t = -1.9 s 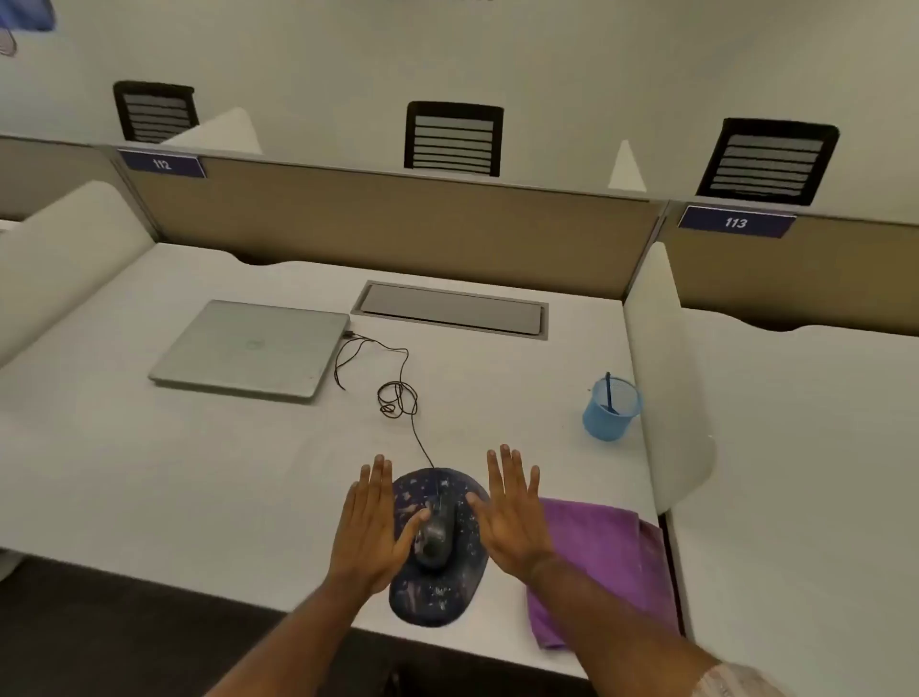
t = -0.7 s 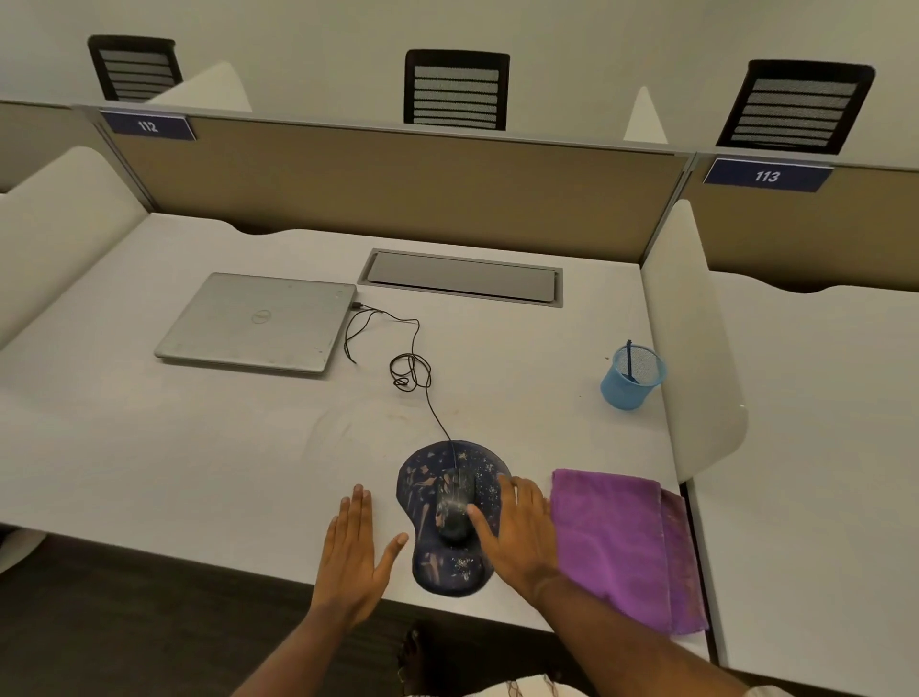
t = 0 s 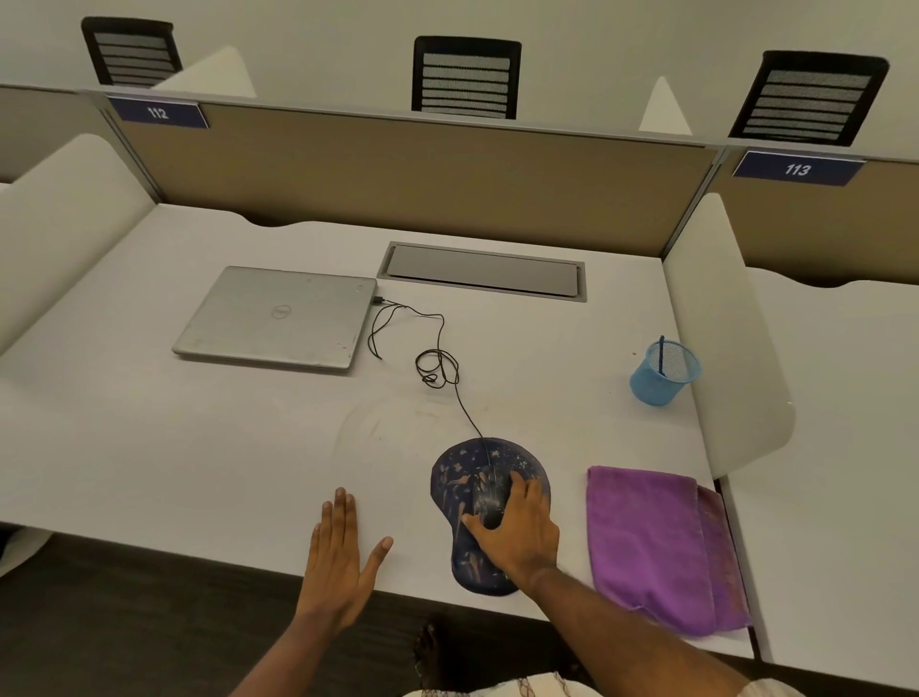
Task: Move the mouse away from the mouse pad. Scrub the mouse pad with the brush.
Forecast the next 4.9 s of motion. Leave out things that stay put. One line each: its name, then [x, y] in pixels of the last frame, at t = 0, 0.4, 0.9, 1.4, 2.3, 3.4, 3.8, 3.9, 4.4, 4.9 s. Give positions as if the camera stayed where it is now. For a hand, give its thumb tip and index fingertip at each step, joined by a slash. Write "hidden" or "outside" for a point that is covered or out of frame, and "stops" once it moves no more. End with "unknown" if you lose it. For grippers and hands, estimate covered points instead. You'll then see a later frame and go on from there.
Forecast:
black wired mouse: [492, 493] [488, 493] [438, 464] [361, 457] [360, 476] stops
small blue brush: [661, 358] [661, 358] [661, 358] [661, 358] [661, 358] [661, 358] [664, 362] [662, 362] [593, 381] [499, 437]
left hand: [385, 544]/[346, 497] [382, 546]/[345, 499] [377, 543]/[341, 497] [372, 565]/[342, 516] [387, 581]/[363, 528] [467, 592]/[434, 531] [472, 612]/[427, 541] [476, 613]/[420, 541] [462, 599]/[427, 539] [457, 593]/[425, 537]
right hand: [464, 511]/[515, 470] [464, 509]/[513, 474] [412, 479]/[461, 439] [330, 477]/[381, 427] [393, 443]/[438, 412] [670, 345]/[670, 327] [670, 342]/[666, 339] [669, 344]/[668, 342] [602, 373]/[600, 369] [507, 421]/[504, 418]

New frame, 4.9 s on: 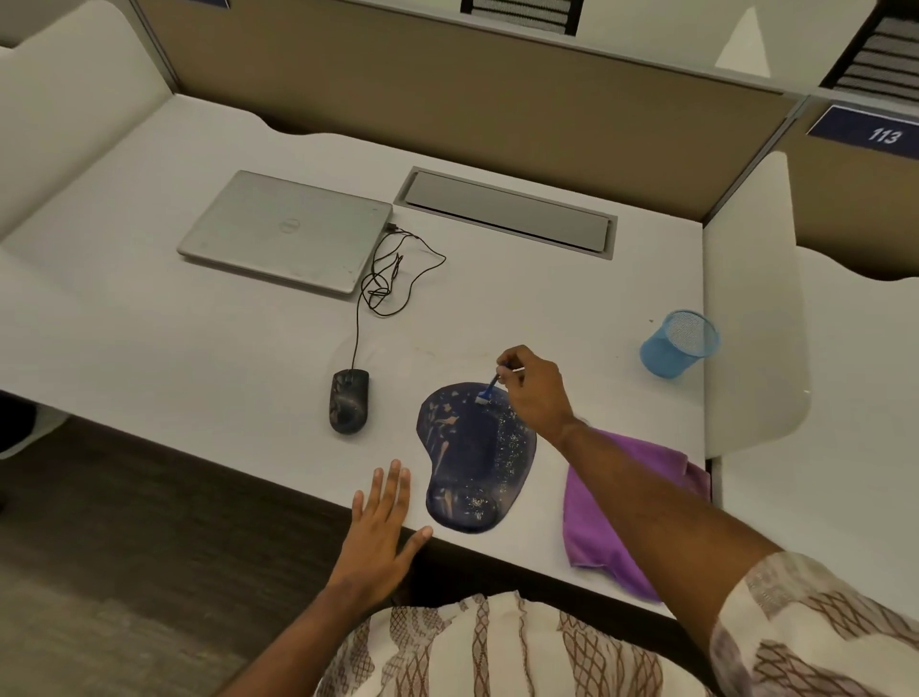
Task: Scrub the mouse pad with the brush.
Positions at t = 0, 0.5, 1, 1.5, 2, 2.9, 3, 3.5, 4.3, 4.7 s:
small blue brush: [492, 384] [500, 399] [503, 383] [518, 392] [522, 402] [522, 404] [526, 397] [535, 417] [508, 418] [518, 413]
left hand: [427, 525]/[404, 468] [428, 525]/[417, 474] stops
right hand: [503, 368]/[501, 365] [514, 399]/[509, 402] [516, 381]/[509, 381] [532, 388]/[520, 389] [529, 396]/[529, 396] [527, 397]/[529, 394] [531, 390]/[530, 386] [541, 405]/[538, 404] [518, 420]/[527, 417] [526, 416]/[527, 416]

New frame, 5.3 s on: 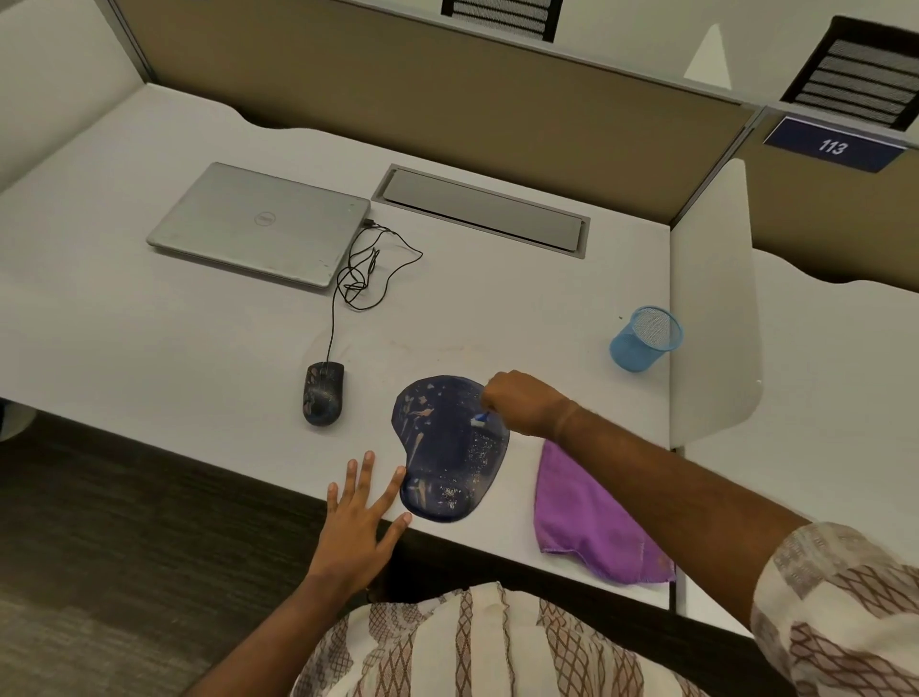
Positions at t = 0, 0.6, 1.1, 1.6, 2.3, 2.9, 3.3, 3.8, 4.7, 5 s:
small blue brush: [484, 414] [482, 416] [483, 413] [478, 396] [481, 393] [501, 430] [487, 429] [483, 436] [496, 421] [507, 440]
right hand: [501, 412]/[500, 413] [497, 420]/[504, 420] [488, 417]/[491, 411] [493, 393]/[489, 394] [491, 396]/[491, 390] [521, 426]/[507, 425] [499, 429]/[498, 432] [496, 435]/[492, 437] [505, 422]/[506, 425] [522, 429]/[513, 430]

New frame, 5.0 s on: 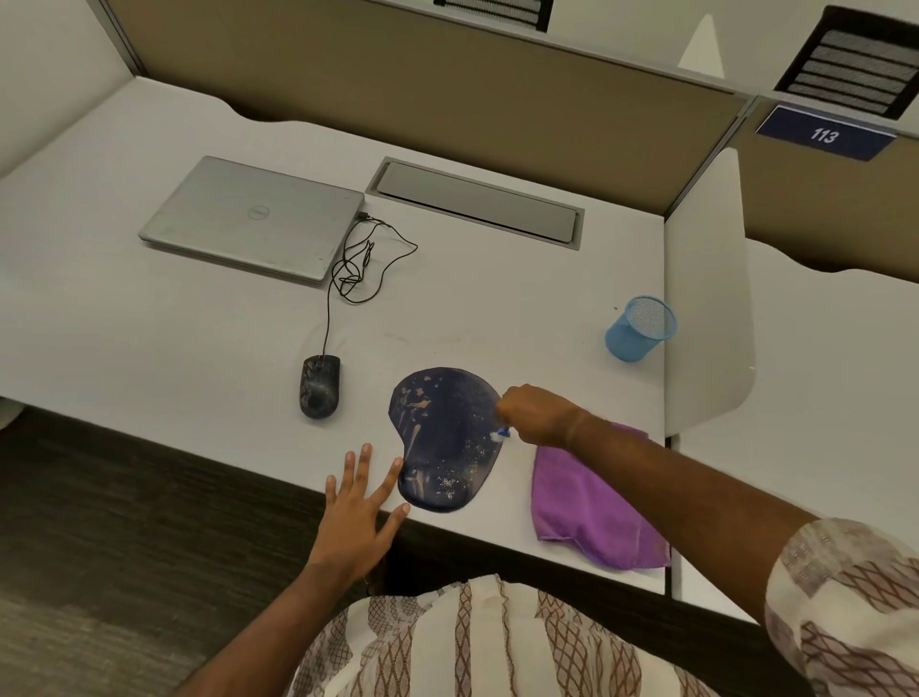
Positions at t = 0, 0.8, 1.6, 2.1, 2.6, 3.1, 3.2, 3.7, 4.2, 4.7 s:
small blue brush: [504, 430] [496, 428] [485, 401] [472, 455] [480, 470] [462, 467] [474, 475] [459, 472] [461, 470] [468, 477]
right hand: [518, 418]/[509, 420] [510, 420]/[504, 422] [485, 406]/[491, 410] [491, 452]/[477, 453] [499, 466]/[488, 473] [475, 466]/[471, 470] [495, 470]/[479, 473] [455, 473]/[448, 465] [457, 470]/[452, 468] [462, 480]/[461, 484]

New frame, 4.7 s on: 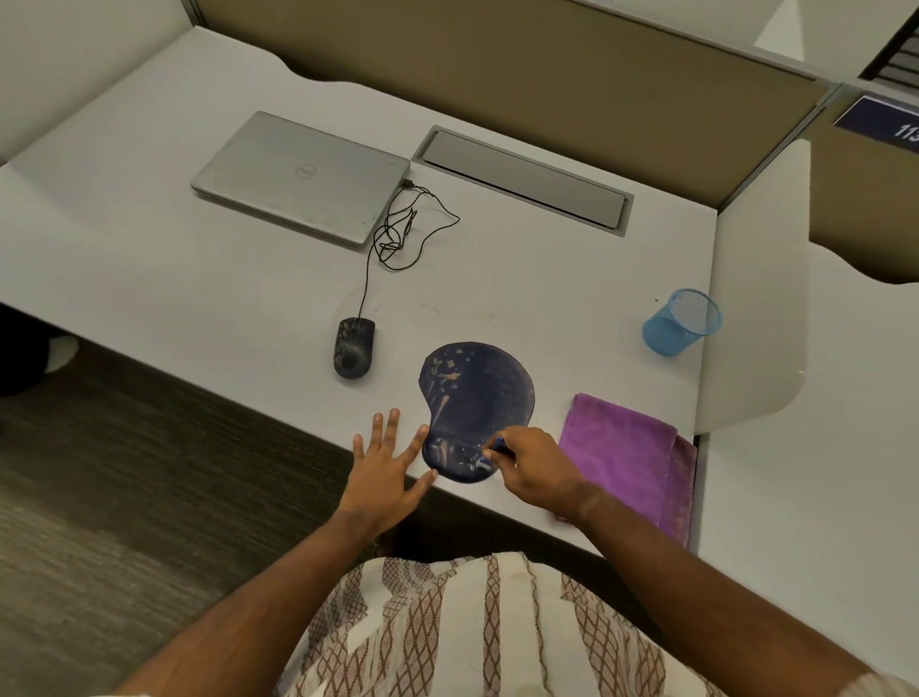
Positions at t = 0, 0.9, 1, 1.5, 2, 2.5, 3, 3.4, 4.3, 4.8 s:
small blue brush: [492, 450] [489, 459] [492, 452] [499, 446] [515, 436] [519, 443] [527, 439] [511, 436] [522, 437] [538, 400]
right hand: [487, 451]/[486, 455] [491, 458]/[487, 462] [489, 451]/[487, 457] [497, 443]/[495, 450] [514, 430]/[512, 439] [512, 439]/[515, 450] [522, 438]/[522, 448] [512, 433]/[506, 438] [514, 444]/[504, 447] [540, 396]/[531, 400]

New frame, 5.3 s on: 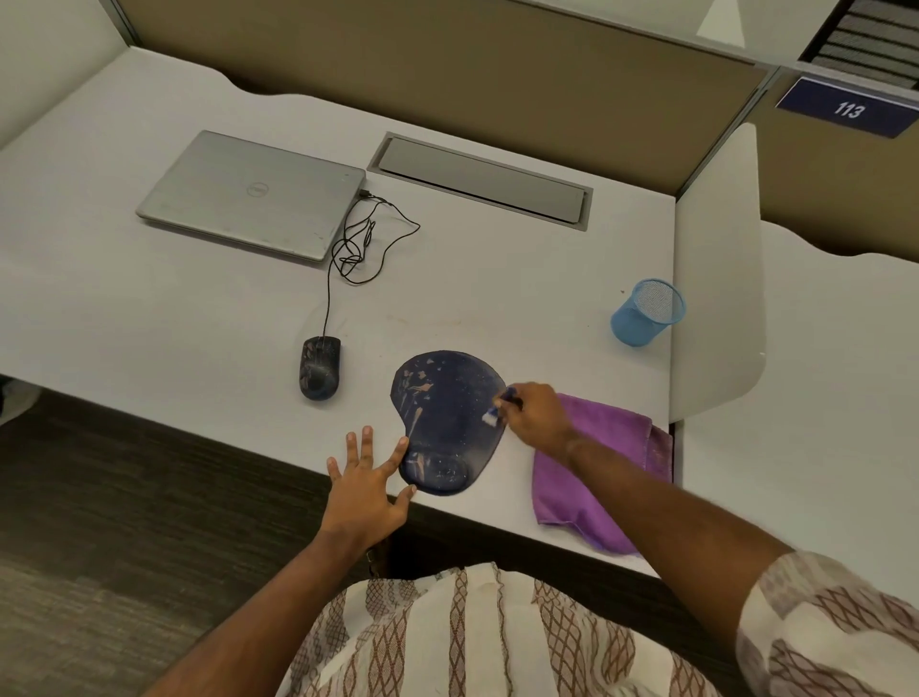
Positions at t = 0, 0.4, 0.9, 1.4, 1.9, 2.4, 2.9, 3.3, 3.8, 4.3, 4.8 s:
small blue brush: [500, 405] [489, 429] [485, 448] [486, 441] [470, 436] [451, 458] [455, 458] [447, 456] [447, 479] [461, 461] [460, 449]
right hand: [503, 397]/[498, 402] [482, 438]/[474, 442] [481, 450]/[484, 459] [479, 439]/[481, 452] [467, 439]/[462, 447] [450, 464]/[443, 467] [457, 463]/[451, 470] [445, 463]/[441, 472] [454, 484]/[449, 488] [463, 463]/[455, 468] [468, 452]/[462, 461]

